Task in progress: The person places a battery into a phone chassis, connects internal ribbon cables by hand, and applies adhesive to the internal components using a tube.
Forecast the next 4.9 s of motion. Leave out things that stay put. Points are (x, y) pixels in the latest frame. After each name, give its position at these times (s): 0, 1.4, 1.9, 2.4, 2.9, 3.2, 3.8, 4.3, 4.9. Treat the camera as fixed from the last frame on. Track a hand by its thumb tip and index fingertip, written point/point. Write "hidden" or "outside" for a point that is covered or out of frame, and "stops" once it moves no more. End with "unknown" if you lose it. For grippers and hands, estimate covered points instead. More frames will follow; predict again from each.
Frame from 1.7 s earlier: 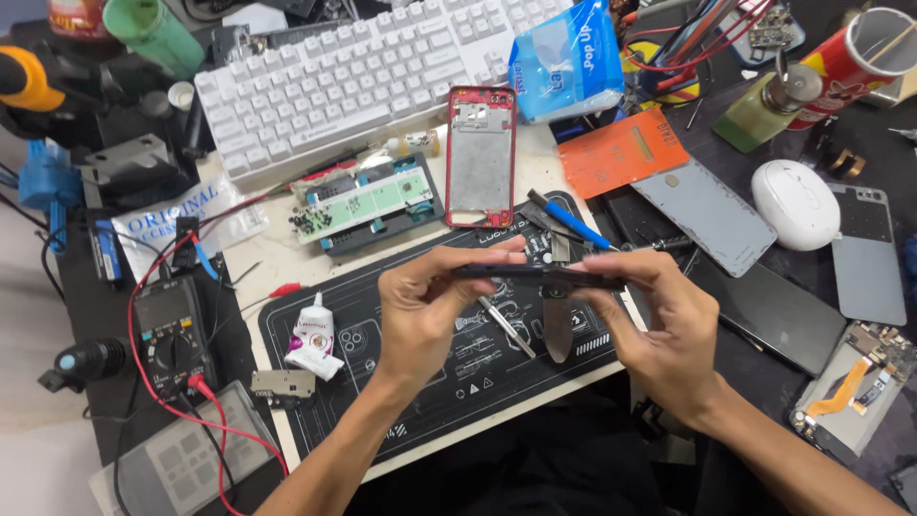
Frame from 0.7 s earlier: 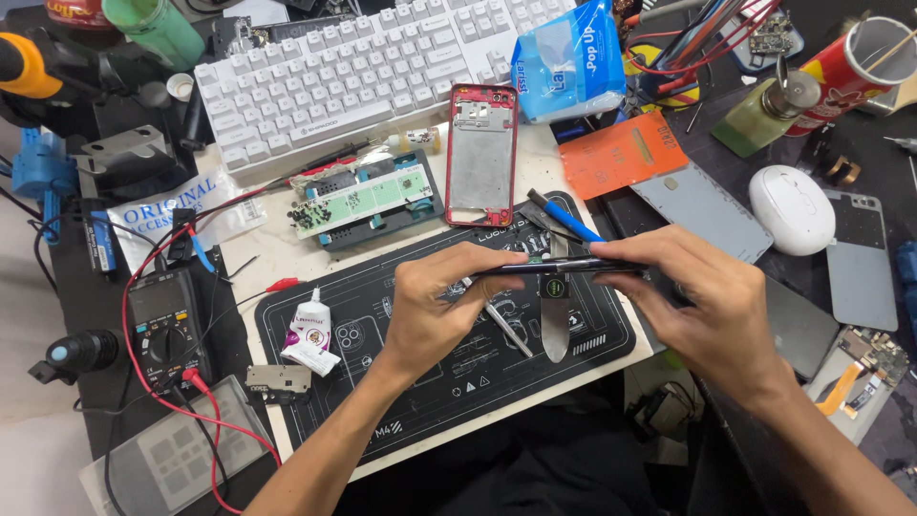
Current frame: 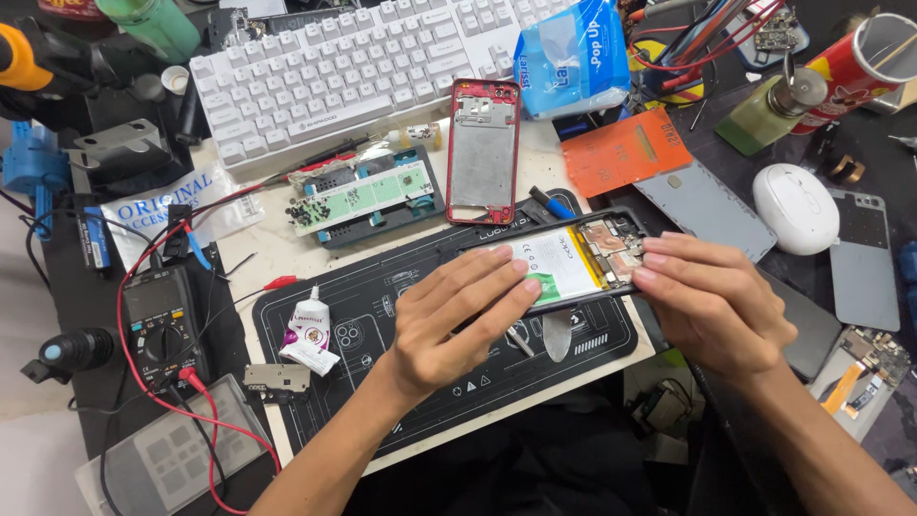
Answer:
black phone chassis with exposed battery: (556, 264) (550, 278) (545, 277) (549, 277) (553, 274) (552, 288) (551, 272) (545, 268) (546, 265)
left hand: (521, 293)/(533, 283) (546, 309)/(563, 281) (530, 299)/(553, 290) (523, 299)/(542, 282) (519, 294)/(511, 229) (542, 306)/(550, 274) (517, 282)/(524, 259) (511, 281)/(514, 253) (503, 275)/(505, 254)
right hand: (634, 259)/(639, 264) (579, 322)/(579, 286) (588, 324)/(583, 289) (586, 298)/(588, 278) (585, 295)/(581, 260) (583, 306)/(578, 270) (585, 304)/(597, 239) (605, 283)/(608, 259) (601, 287)/(609, 245)

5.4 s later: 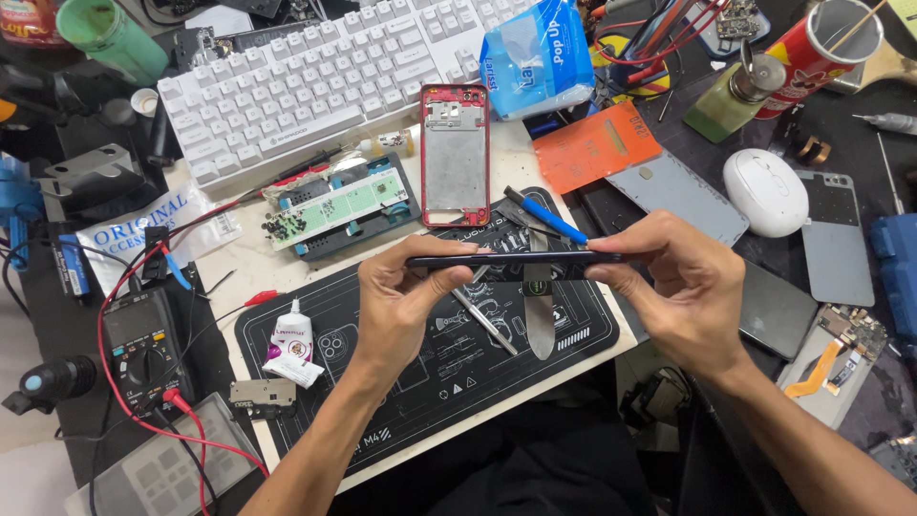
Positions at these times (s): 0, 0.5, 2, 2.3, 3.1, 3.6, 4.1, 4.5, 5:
left hand: (470, 274)/(470, 251) (498, 277)/(512, 261) (507, 295)/(510, 257) (507, 295)/(510, 257) (509, 298)/(511, 263) (509, 299)/(510, 266) (510, 298)/(513, 264) (517, 303)/(518, 267) (514, 309)/(522, 270)
right hand: (596, 270)/(600, 241) (548, 336)/(529, 307) (726, 216)/(741, 182) (726, 219)/(740, 183) (722, 221)/(738, 180) (722, 222)/(737, 182) (723, 222)/(738, 183) (727, 219)/(751, 164) (811, 186)/(852, 140)

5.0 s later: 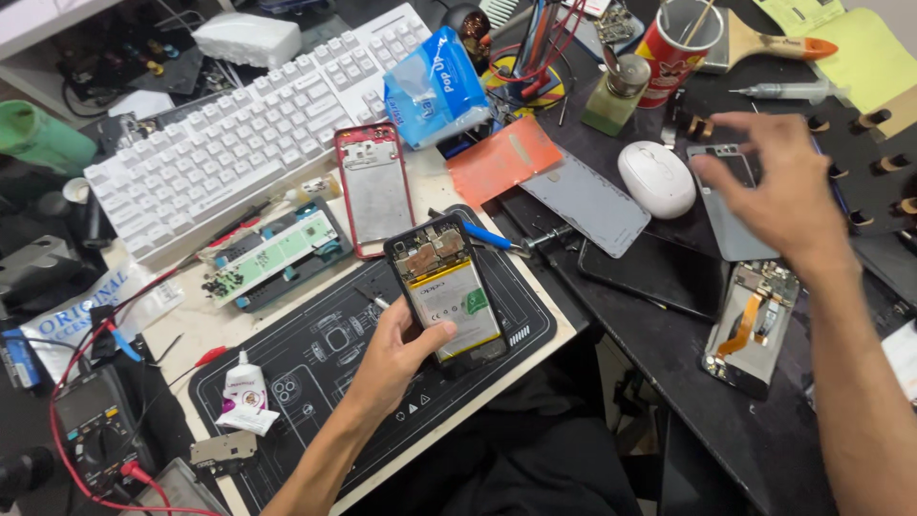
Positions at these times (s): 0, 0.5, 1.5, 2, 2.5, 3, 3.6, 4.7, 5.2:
black phone chassis with exposed battery: (447, 295) (455, 304) (370, 262) (325, 257) (250, 256) (128, 352) (291, 351) (375, 384) (379, 404)
white and purple adhesive tube: (245, 398) (245, 398) (245, 398) (245, 398) (245, 398) (339, 319) (459, 217) (434, 305) (396, 291)
grey phone back cover with black patch: (731, 204) (721, 194) (688, 192) (509, 231) (469, 219) stops
left hand: (453, 326)/(458, 288) (455, 332)/(389, 233) (355, 262)/(378, 266) (329, 262)/(226, 207) (250, 255)/(99, 207) (124, 358)/(68, 311) (280, 344)/(286, 280) (358, 370)/(416, 334) (370, 391)/(429, 354)
right hand: (694, 170)/(719, 125) (688, 221)/(728, 164) (665, 220)/(724, 151) (511, 254)/(525, 166) (367, 419)/(358, 392) (242, 447)/(233, 412) (481, 221)/(472, 225) (433, 341)/(417, 287) (431, 350)/(406, 339)

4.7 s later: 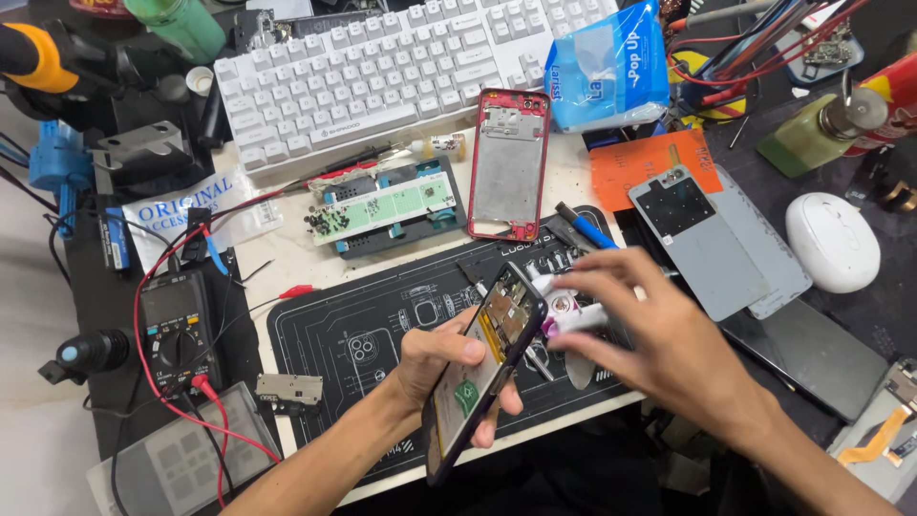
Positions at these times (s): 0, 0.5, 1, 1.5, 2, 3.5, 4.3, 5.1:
black phone chassis with exposed battery: (480, 370) (494, 399) (475, 308) (486, 313) (491, 322) (517, 370) stops
white and purple adhesive tube: (567, 310) (552, 291) (551, 313) (619, 221) (627, 256) (592, 282) stops
left hand: (469, 352)/(531, 329) (480, 379)/(542, 356) (467, 286)/(516, 265) (457, 259)/(522, 261) (477, 289)/(517, 245) (508, 300)/(560, 310) (505, 301)/(568, 329) (505, 303)/(567, 325)
right hand: (556, 347)/(555, 285) (569, 365)/(558, 351) (572, 348)/(576, 313) (677, 240)/(660, 224) (639, 285)/(662, 240) (571, 292)/(601, 290) stops

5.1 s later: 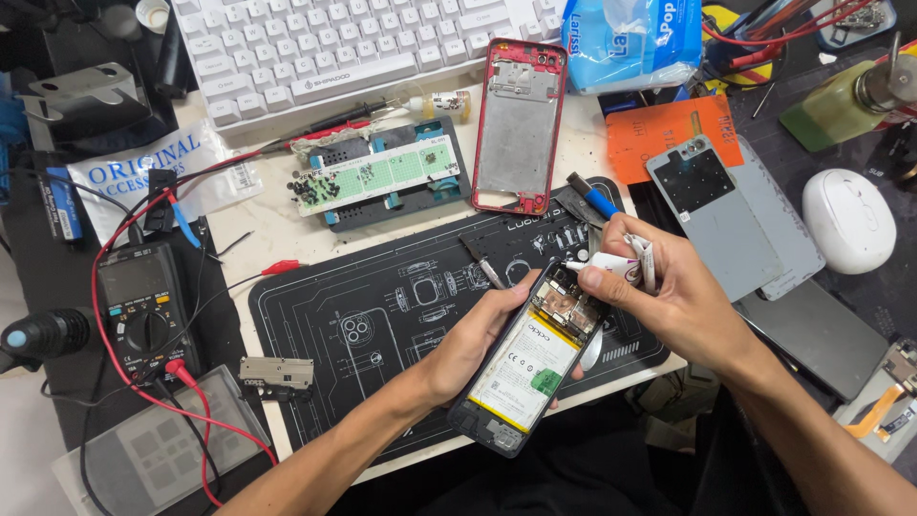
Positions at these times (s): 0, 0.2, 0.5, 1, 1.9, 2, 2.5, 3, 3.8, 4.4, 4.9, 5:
black phone chassis with exposed battery: (530, 358) (529, 357) (529, 358) (527, 357) (525, 354) (525, 354) (523, 349) (522, 347) (518, 343) (516, 339) stops
white and purple adhesive tube: (615, 267) (615, 267) (617, 266) (618, 267) (621, 267) (620, 268) (622, 265) (624, 265) (627, 264) (631, 263) stops
left hand: (516, 283)/(580, 304) (518, 284)/(579, 306) (517, 283)/(581, 309) (515, 281)/(579, 307) (509, 280)/(572, 288) (510, 276)/(578, 288) (506, 271)/(570, 273) (503, 272)/(569, 269) (497, 267)/(567, 274) (489, 263)/(564, 270) (487, 262)/(566, 280) (487, 259)/(567, 272)
right hand: (584, 277)/(622, 276) (585, 277)/(622, 276) (586, 276)/(623, 275) (588, 277)/(625, 278) (589, 278)/(629, 279) (590, 278)/(627, 279) (593, 276)/(629, 277) (593, 276)/(630, 280) (598, 275)/(633, 279) (602, 275)/(639, 279) (602, 270)/(650, 277) (604, 272)/(647, 278)

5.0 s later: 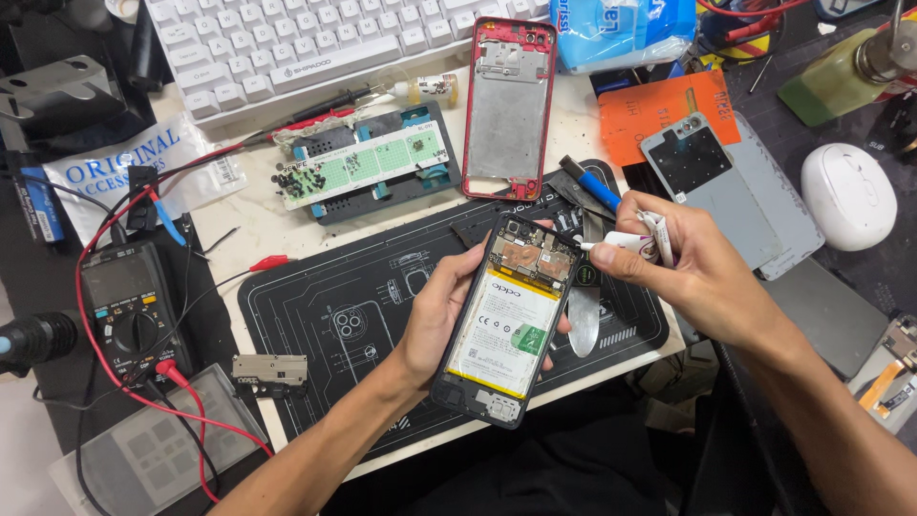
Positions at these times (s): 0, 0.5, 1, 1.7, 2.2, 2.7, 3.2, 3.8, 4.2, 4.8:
black phone chassis with exposed battery: (507, 324) (506, 320) (502, 315) (501, 310) (499, 305) (495, 299) (494, 295) (490, 291) (488, 288) (482, 283)
white and purple adhesive tube: (630, 245) (633, 245) (625, 250) (615, 259) (608, 267) (599, 273) (593, 283) (585, 293) (581, 300) (574, 308)
left hand: (476, 245)/(559, 257) (471, 247)/(549, 244) (467, 241)/(547, 248) (466, 239)/(545, 249) (461, 235)/(541, 245) (459, 231)/(539, 246) (453, 229)/(531, 242) (451, 225)/(532, 239) (443, 223)/(527, 232) (434, 219)/(517, 224)
right hand: (597, 256)/(641, 260) (599, 255)/(647, 261) (594, 261)/(634, 266) (586, 270)/(621, 273) (577, 280)/(618, 282) (569, 287)/(602, 288) (561, 299)/(603, 298) (557, 310)/(593, 310) (551, 317)/(591, 313) (545, 325)/(592, 323)

